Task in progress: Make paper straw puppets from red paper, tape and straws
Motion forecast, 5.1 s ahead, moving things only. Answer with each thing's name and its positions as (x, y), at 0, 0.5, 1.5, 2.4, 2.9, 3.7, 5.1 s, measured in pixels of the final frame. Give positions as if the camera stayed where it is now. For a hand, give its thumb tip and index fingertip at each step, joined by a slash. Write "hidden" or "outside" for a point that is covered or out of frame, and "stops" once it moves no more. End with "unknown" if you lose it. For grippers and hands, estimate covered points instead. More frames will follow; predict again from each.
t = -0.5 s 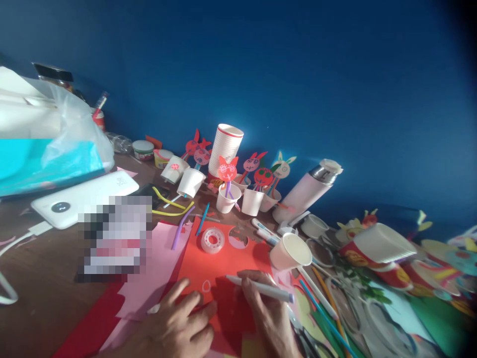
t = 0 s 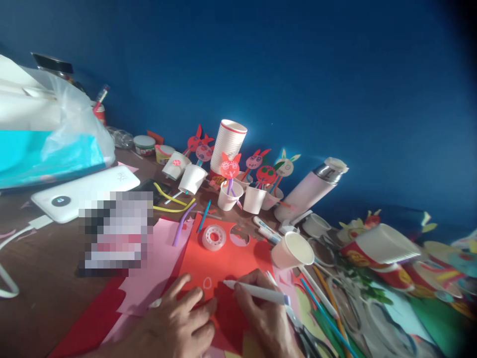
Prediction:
white marker pen: (256, 291) (253, 295) (252, 293) (256, 295) (257, 297) (255, 300) (269, 313)
right hand: (238, 283)/(240, 297) (234, 287)/(236, 299) (233, 284)/(233, 296) (239, 285)/(239, 300) (242, 289)/(244, 304) (239, 293)/(241, 309) (254, 295)/(247, 283)

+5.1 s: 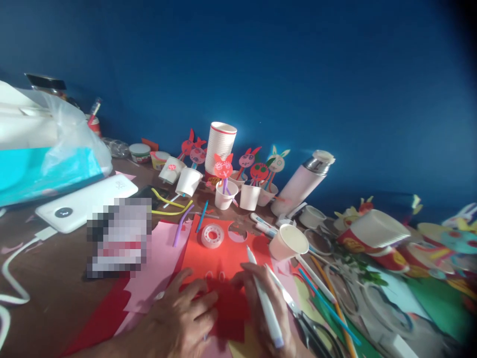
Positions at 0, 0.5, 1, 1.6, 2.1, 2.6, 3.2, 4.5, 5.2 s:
white marker pen: (265, 299) (247, 311) (242, 314) (261, 280) (250, 281) (249, 281) (248, 283) (254, 286) (255, 282)
right hand: (250, 285)/(243, 274) (243, 302)/(227, 297) (233, 325)/(219, 303) (244, 271)/(236, 271) (237, 275)/(241, 287) (235, 274)/(237, 286) (235, 278)/(239, 290) (241, 279)/(244, 290) (240, 275)/(245, 287)

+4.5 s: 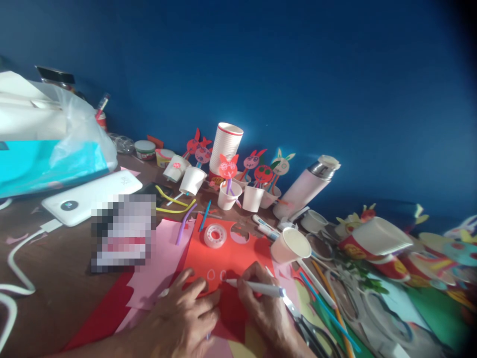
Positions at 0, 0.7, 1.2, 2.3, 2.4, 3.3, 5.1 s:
white marker pen: (256, 287) (257, 284) (254, 281) (267, 288) (256, 288) (271, 291) (247, 271)
left hand: (219, 333)/(218, 317) (219, 333)/(222, 315) (219, 333)/(221, 317) (222, 330)/(219, 315) (222, 330)/(219, 313) (216, 330)/(218, 313) (214, 308)/(212, 311)
right hand: (243, 280)/(246, 292) (242, 276)/(247, 289) (241, 274)/(244, 285) (253, 275)/(248, 263) (250, 282)/(241, 268) (250, 287)/(238, 273) (229, 261)/(232, 272)

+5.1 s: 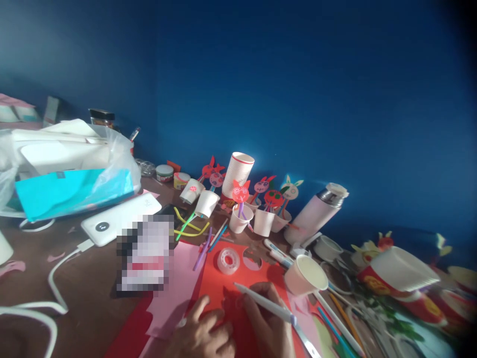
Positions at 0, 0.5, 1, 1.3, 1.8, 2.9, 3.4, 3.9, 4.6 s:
left hand: (232, 342)/(229, 345) outside/(236, 350) outside/(235, 349) outside/(233, 351) outside/(235, 349) outside/(234, 352) outside/(233, 353) outside/(235, 352) outside/(235, 352)

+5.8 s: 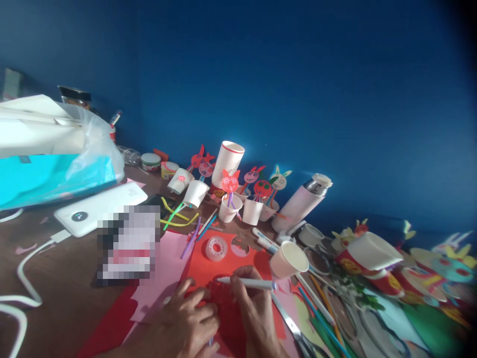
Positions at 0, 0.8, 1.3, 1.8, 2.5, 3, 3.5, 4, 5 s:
white marker pen: (247, 282) (249, 284) (247, 291) (243, 292) stops
right hand: (234, 274)/(234, 284) (232, 277)/(238, 288) (230, 284)/(238, 299) (224, 284)/(230, 299) (223, 284)/(232, 300) unknown

